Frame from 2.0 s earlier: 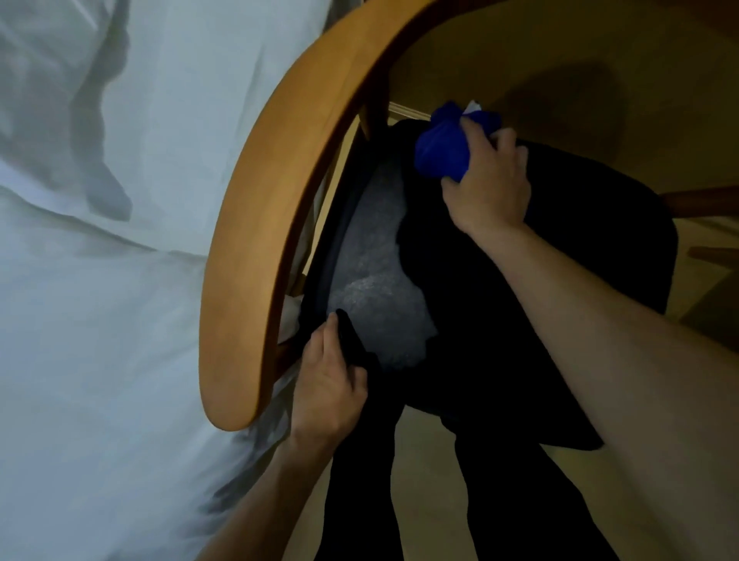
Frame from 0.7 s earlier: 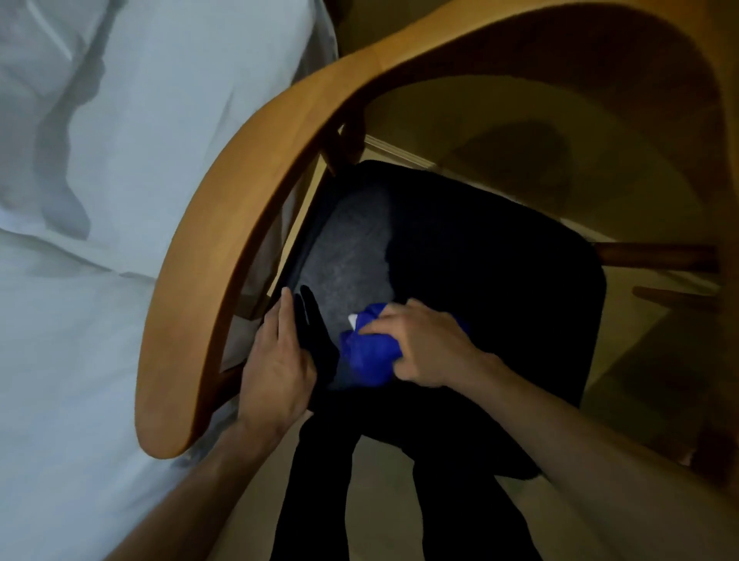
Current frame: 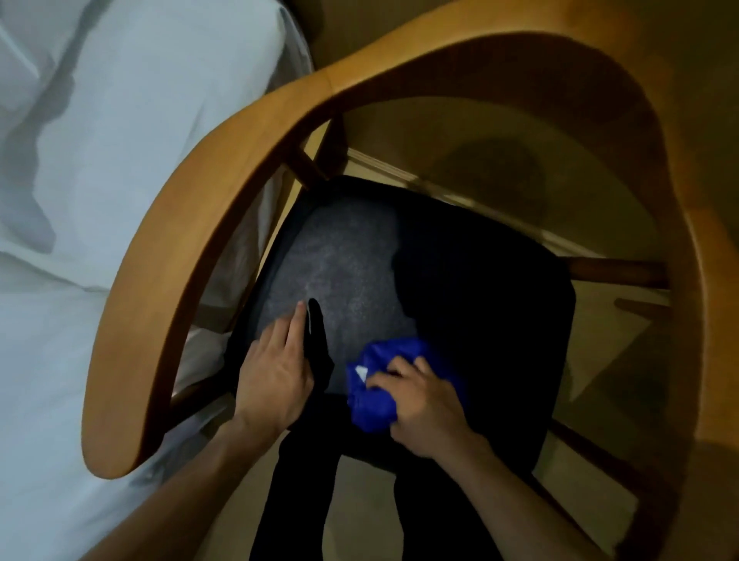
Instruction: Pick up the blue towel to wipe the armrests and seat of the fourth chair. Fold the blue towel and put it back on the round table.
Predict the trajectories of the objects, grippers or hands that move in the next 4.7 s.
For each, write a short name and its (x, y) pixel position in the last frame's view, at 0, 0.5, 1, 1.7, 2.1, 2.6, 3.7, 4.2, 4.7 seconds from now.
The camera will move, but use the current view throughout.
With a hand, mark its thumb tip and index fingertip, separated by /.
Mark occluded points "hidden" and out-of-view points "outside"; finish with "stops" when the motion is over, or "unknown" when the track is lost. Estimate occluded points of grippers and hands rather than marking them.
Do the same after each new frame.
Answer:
blue towel: (390, 379) (477, 235) (496, 401) (528, 392) (431, 458) (368, 497) hidden hidden hidden
left hand: (311, 359)/(299, 298) (400, 350)/(398, 295) (440, 371)/(443, 315) (448, 408)/(467, 353) (373, 443)/(397, 395) (307, 541)/(384, 439) unknown
right hand: (391, 414)/(363, 376) (479, 253)/(470, 210) (498, 408)/(465, 382) (511, 422)/(510, 370) (394, 480)/(430, 437) (350, 548)/(397, 473) unknown

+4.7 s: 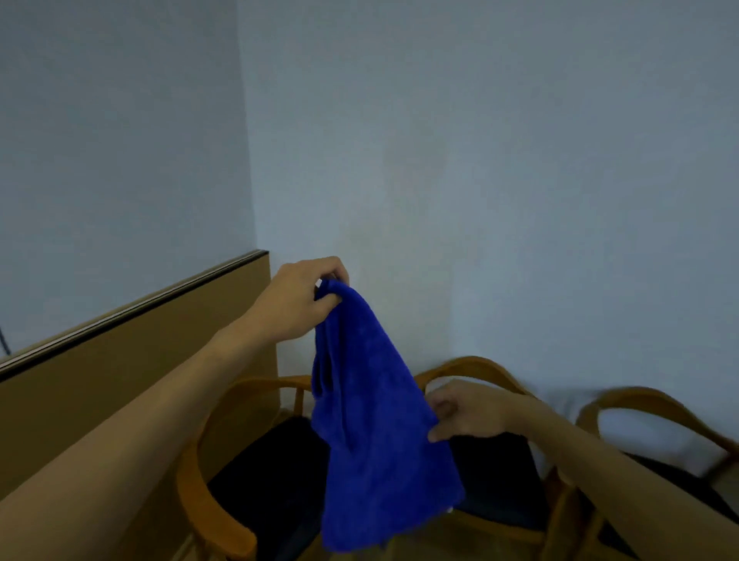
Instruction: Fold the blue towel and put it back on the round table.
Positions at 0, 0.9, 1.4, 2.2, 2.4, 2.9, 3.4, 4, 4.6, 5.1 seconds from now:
blue towel: (375, 428) (618, 396) outside outside outside outside outside outside outside outside
left hand: (338, 294)/(350, 291) (539, 305)/(522, 307) outside outside outside unknown
right hand: (426, 437)/(423, 424) outside outside unknown

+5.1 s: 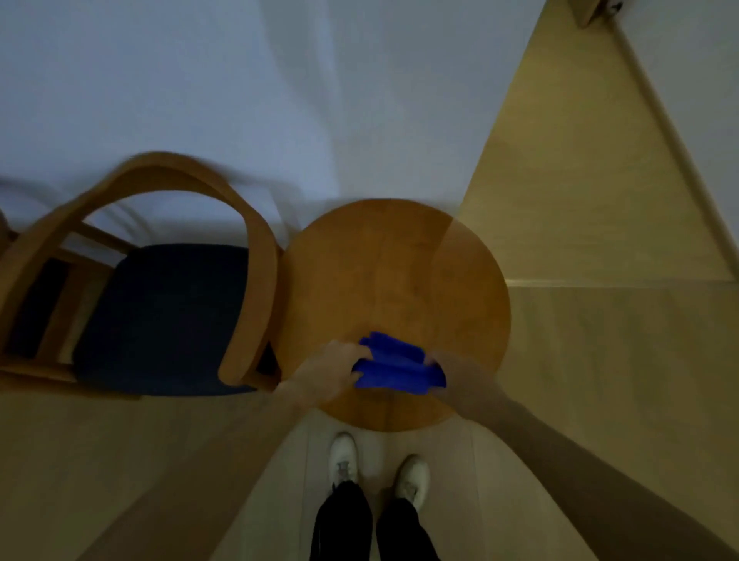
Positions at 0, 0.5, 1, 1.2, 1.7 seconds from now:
blue towel: (396, 365) (394, 396) (390, 339) stops
left hand: (360, 364)/(372, 356) (377, 371)/(377, 366) (375, 321)/(371, 298) (384, 343)/(379, 309) (376, 353)/(368, 317)
right hand: (431, 388)/(425, 370) (417, 389)/(422, 372) (412, 331)/(421, 302) (390, 362)/(400, 310) (391, 366)/(408, 312)

